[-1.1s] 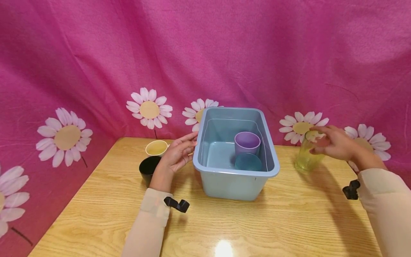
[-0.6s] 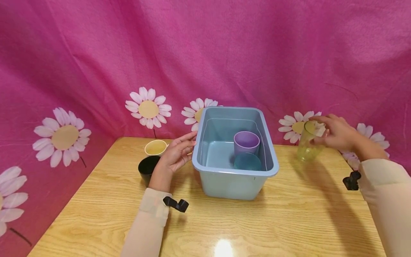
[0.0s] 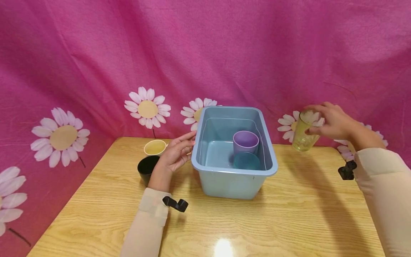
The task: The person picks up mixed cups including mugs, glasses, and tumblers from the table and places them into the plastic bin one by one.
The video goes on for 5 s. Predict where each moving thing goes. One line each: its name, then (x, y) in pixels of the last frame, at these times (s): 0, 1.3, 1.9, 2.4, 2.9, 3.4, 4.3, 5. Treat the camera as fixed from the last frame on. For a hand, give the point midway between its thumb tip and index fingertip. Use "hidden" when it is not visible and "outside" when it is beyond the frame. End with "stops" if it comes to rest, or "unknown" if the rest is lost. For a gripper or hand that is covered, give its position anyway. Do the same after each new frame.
translucent yellow-green glass: (308, 131) (288, 109) (273, 103) (261, 101) (253, 105) (249, 111) (245, 119) (244, 122)
right hand: (302, 122) (282, 101) (269, 96) (258, 96) (249, 102) (246, 107) (241, 114) (241, 118)

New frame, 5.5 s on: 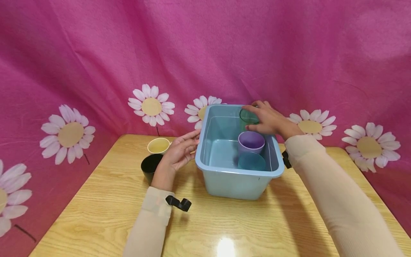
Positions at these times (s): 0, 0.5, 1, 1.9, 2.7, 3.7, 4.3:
right hand: (245, 118) (244, 120) (243, 123) (244, 125) (244, 125) (250, 118) (260, 112)

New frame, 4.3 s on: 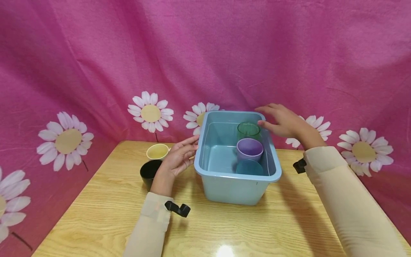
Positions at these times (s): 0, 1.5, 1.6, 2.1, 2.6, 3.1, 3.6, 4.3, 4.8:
left hand: (202, 140) (201, 139) (201, 139) (201, 139) (201, 140) (200, 139) (200, 141) (183, 152) (175, 165)
right hand: (257, 118) (272, 133) (272, 134) (270, 139) stops

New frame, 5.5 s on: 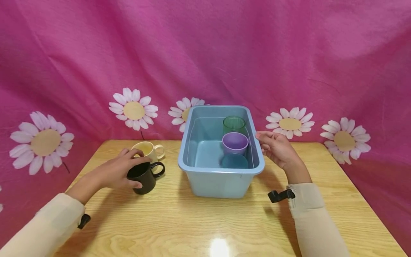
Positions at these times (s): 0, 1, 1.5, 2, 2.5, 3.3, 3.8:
black mug: (142, 178) (141, 179) (143, 180) (144, 176) (144, 164) (149, 139) (156, 127)
left hand: (152, 171) (151, 174) (152, 175) (152, 170) (152, 159) (157, 134) (167, 122)

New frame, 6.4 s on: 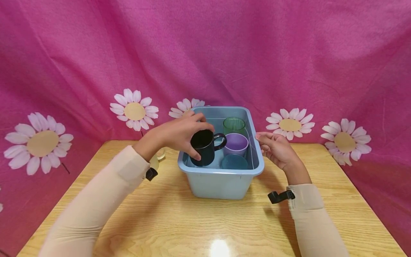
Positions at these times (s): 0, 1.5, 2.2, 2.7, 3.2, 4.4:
black mug: (202, 148) (210, 160) (210, 162) (210, 163) (205, 163) (205, 163)
left hand: (210, 145) (214, 161) (215, 161) (215, 162) (213, 155) (170, 136)

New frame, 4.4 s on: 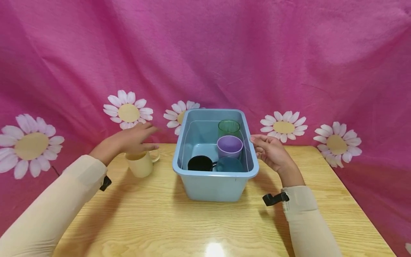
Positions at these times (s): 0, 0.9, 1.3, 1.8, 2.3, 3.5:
pale yellow mug: (140, 162) (143, 159) (143, 159) (143, 159) (144, 150) (149, 122)
left hand: (165, 138) (150, 156) (150, 157) (149, 155) (149, 146) (157, 119)

